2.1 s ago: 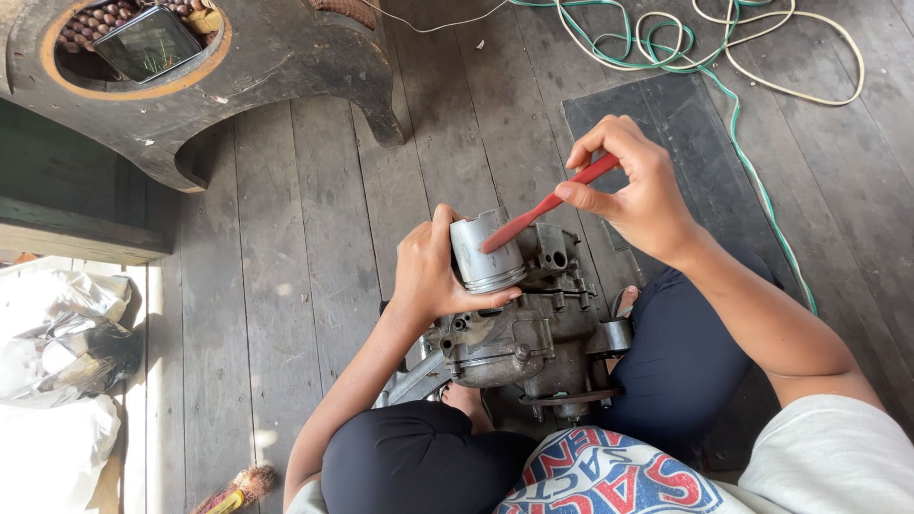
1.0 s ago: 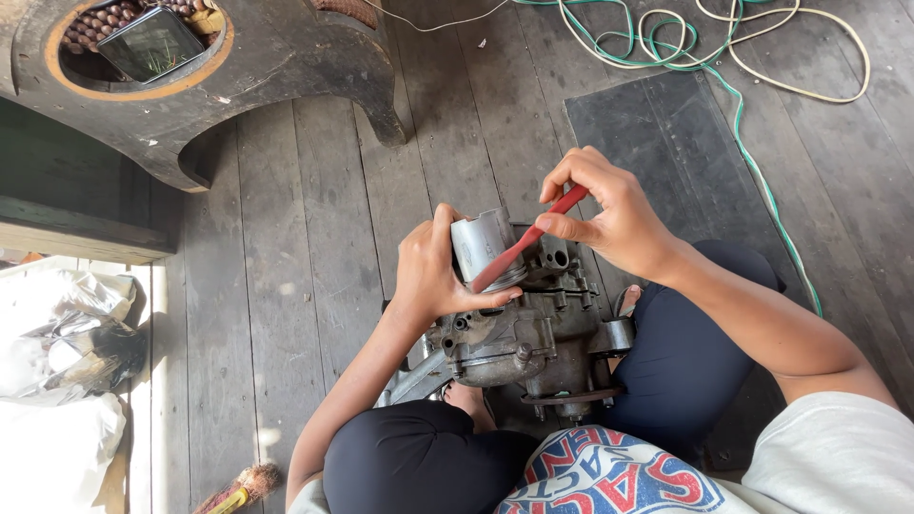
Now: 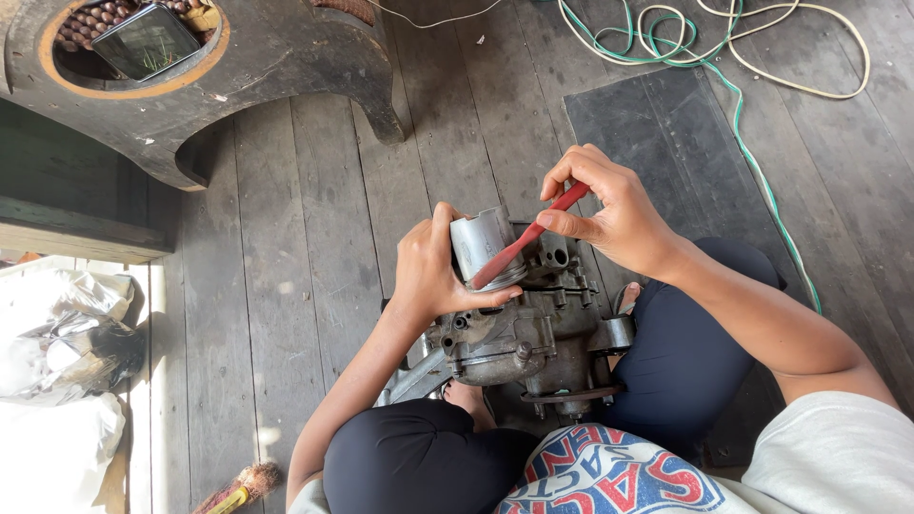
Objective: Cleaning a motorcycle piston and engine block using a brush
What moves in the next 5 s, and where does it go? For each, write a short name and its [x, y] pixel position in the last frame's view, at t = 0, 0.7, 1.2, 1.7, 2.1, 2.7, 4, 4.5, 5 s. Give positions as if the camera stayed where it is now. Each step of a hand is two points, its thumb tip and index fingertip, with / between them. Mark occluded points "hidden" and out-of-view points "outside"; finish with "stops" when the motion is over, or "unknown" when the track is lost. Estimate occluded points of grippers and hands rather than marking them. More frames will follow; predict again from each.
red-handled brush: [531, 233] [549, 202] [542, 219] [536, 235] [543, 220] [538, 228] [537, 227] [535, 236] [550, 203]
right hand: [527, 219]/[546, 204] [547, 193]/[569, 176] [540, 206]/[560, 189] [533, 219]/[551, 202] [539, 208]/[560, 190] [534, 214]/[553, 199] [532, 214]/[553, 198] [535, 227]/[555, 205] [554, 199]/[575, 189]

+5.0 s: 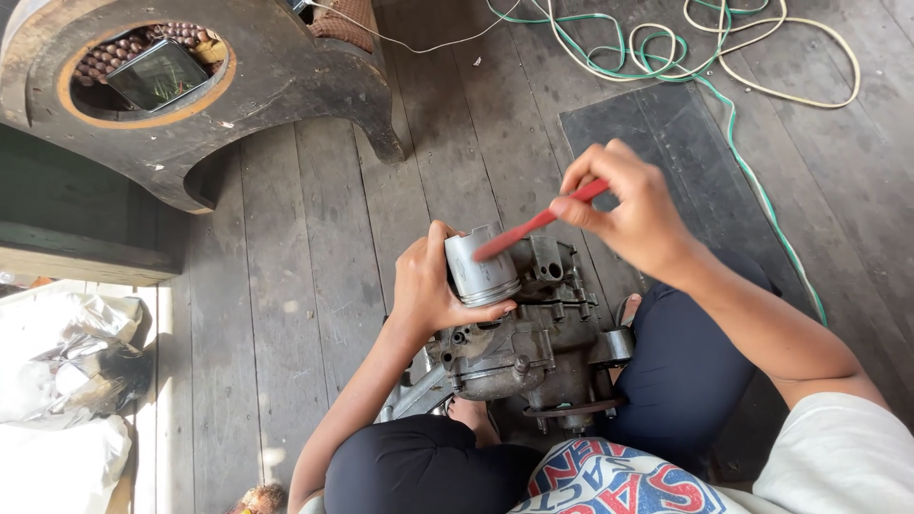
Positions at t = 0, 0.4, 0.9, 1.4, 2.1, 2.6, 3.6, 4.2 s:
red-handled brush: [543, 218] [544, 224] [530, 262] [529, 259] [555, 211] [534, 242] [543, 230] [537, 240]
right hand: [546, 214]/[567, 204] [542, 220]/[568, 187] [532, 246]/[553, 224] [529, 243]/[548, 212] [554, 206]/[579, 182] [538, 231]/[555, 204] [543, 223]/[562, 198] [539, 230]/[557, 206]

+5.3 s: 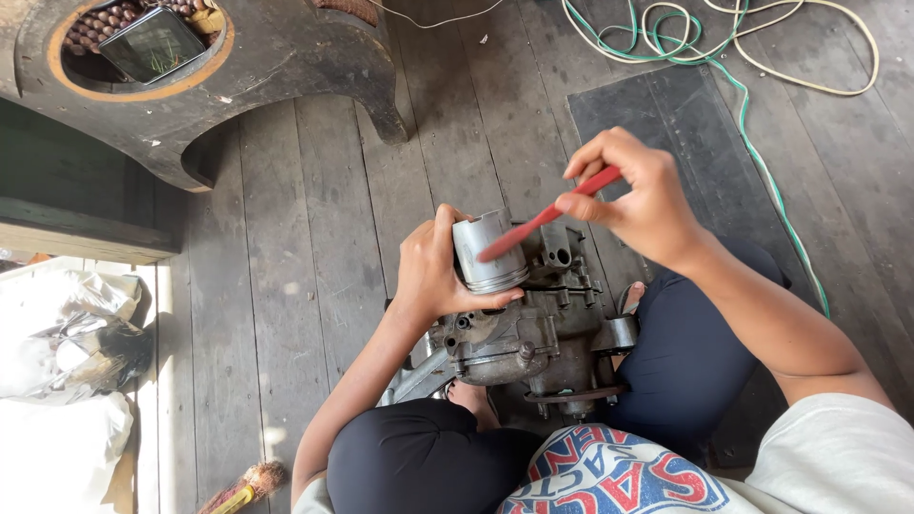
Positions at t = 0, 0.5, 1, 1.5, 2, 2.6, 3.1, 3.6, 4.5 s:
red-handled brush: [550, 214] [553, 208] [539, 238] [534, 242] [548, 213] [534, 241] stops
right hand: [548, 208]/[567, 186] [552, 203]/[573, 180] [538, 225]/[555, 201] [534, 227]/[551, 204] [546, 209]/[564, 186] [535, 230]/[551, 208] stops

